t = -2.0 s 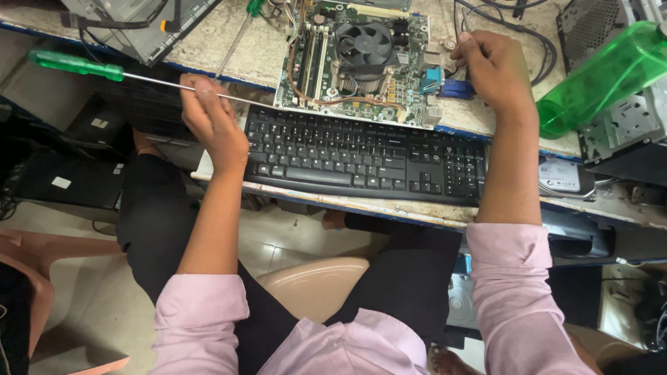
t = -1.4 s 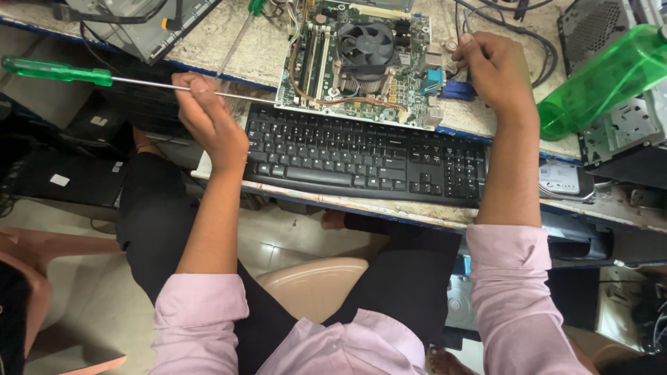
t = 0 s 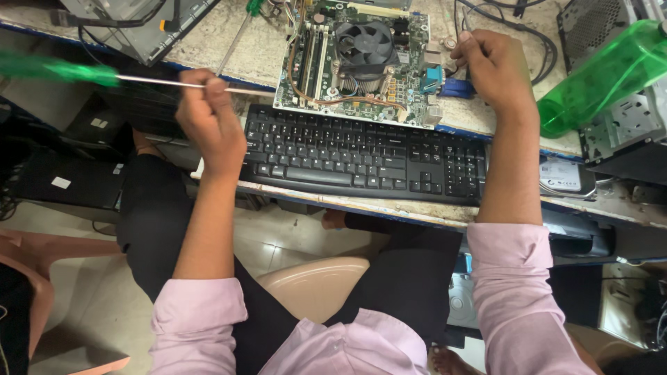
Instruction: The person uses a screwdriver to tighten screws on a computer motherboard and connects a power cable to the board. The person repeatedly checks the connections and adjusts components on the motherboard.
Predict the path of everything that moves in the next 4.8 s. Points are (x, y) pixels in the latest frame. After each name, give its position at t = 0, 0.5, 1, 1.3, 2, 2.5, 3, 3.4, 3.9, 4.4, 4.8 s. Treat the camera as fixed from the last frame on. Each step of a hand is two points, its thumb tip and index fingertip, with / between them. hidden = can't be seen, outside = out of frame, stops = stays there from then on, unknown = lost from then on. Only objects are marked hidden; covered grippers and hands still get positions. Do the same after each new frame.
green-handled screwdriver: (130, 78) (138, 94) (123, 90) (127, 93) (163, 105) (136, 91) (152, 35) (195, 16) (211, 16) (236, 20) (266, 25)
left hand: (215, 77)/(219, 85) (218, 81)/(227, 92) (201, 79)/(213, 93) (205, 81)/(213, 92) (245, 82)/(249, 91) (228, 79)/(233, 91) (243, 66)/(239, 80) (267, 72)/(258, 77) (267, 76)/(265, 81) (276, 79)/(270, 86) (282, 81)/(276, 91)

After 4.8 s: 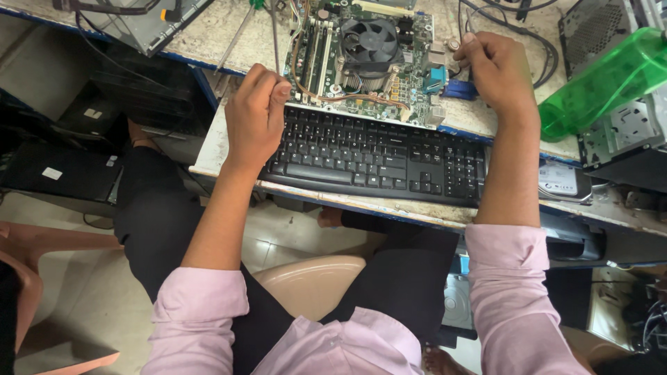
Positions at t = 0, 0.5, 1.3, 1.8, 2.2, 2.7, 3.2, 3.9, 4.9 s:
green-handled screwdriver: (274, 23) (258, 21) (271, 25) (270, 28) (272, 32) (273, 26) (266, 26) (263, 21) (257, 20)
left hand: (289, 79)/(282, 90) (274, 82)/(277, 88) (272, 82)/(269, 86) (270, 77)/(273, 86) (271, 78)/(274, 88) (279, 89)/(277, 92) (279, 80)/(274, 80) (276, 66)/(273, 67) (272, 63)/(269, 62)

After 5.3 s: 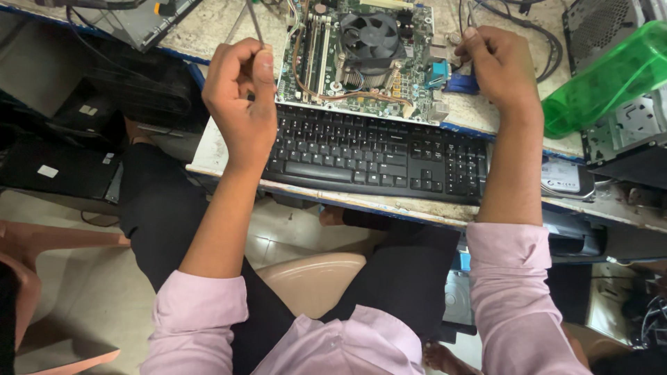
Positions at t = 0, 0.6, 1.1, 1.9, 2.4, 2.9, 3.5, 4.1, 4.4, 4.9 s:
green-handled screwdriver: (251, 10) (301, 196) (279, 334) (345, 190) (347, 149) stops
left hand: (268, 55)/(266, 53) (331, 144)/(326, 144) (345, 292)/(344, 283) (388, 234)/(392, 227) (399, 201)/(392, 190) (304, 96)/(275, 54) (306, 100)/(283, 58) stops
right hand: (470, 34)/(462, 51) (471, 36)/(463, 54) (475, 42)/(464, 57) (474, 33)/(466, 48) (473, 30)/(468, 42) outside outside outside outside outside

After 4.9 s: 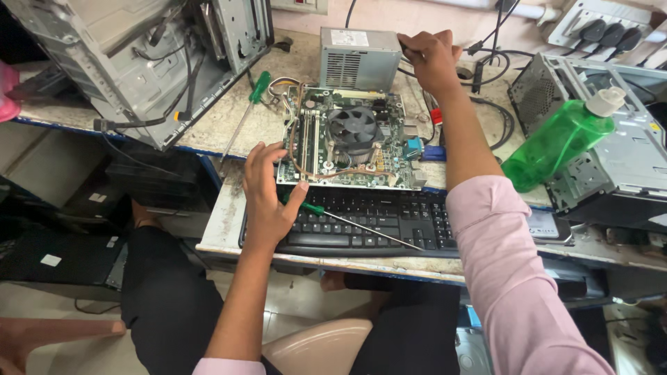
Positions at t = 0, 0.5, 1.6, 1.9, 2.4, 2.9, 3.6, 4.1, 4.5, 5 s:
black power cord: (410, 48) (411, 47) (421, 74) (424, 84) stops
left hand: (304, 182)/(285, 153) (311, 60)/(337, 15) (312, 192)/(309, 160) (312, 193)/(305, 170) (309, 193)/(305, 170) (307, 194)/(305, 174) (305, 192)/(308, 179) (307, 192)/(299, 171) (294, 171)/(299, 162) (284, 175)/(297, 157)
right hand: (405, 51)/(400, 41) (410, 53)/(404, 40) (376, 70)/(371, 68) (319, 105)/(325, 95) (318, 109)/(330, 105) (317, 106)/(337, 93) (322, 109)/(333, 98) (316, 96)/(322, 92) (305, 110)/(314, 110) (312, 100)/(319, 100)

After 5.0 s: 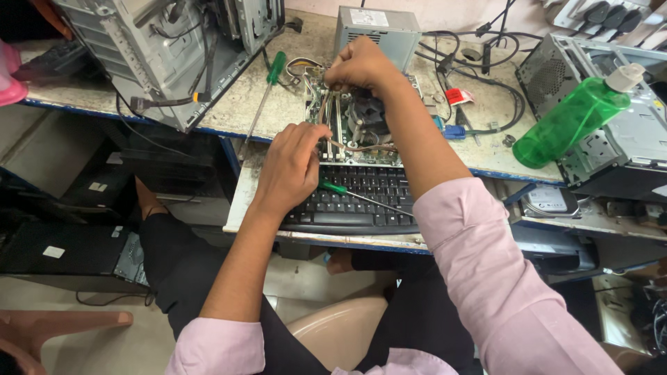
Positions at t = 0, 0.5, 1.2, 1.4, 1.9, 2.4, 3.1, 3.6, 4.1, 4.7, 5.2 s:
brown motherboard power cable: (324, 117) (337, 119) (337, 119) (337, 118) (337, 118) (334, 119) stops
left hand: (310, 151)/(325, 132) (314, 158)/(330, 112) (320, 155)/(324, 108) (324, 155)/(326, 108) (321, 161)/(325, 111) (311, 159)/(325, 111) (314, 158)/(325, 111) (313, 156)/(325, 110) (312, 157)/(327, 110) (329, 155)/(316, 103) (320, 158)/(302, 94)

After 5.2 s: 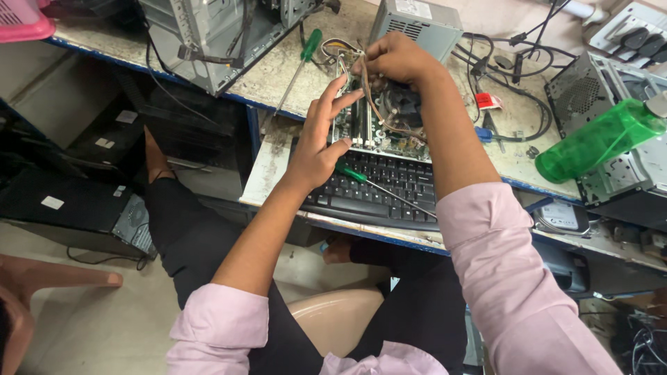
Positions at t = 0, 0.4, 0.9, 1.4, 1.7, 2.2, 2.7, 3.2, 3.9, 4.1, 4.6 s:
brown motherboard power cable: (371, 103) (360, 112) (374, 110) (373, 111) (376, 107) (376, 106) (379, 107) (366, 110) stops
left hand: (348, 146)/(342, 77) (344, 143)/(338, 75) (350, 153)/(349, 85) (352, 157)/(360, 90) (358, 152)/(359, 88) (356, 144)/(356, 86) (351, 144)/(358, 92) (350, 145)/(350, 103) (342, 145)/(349, 111) stops

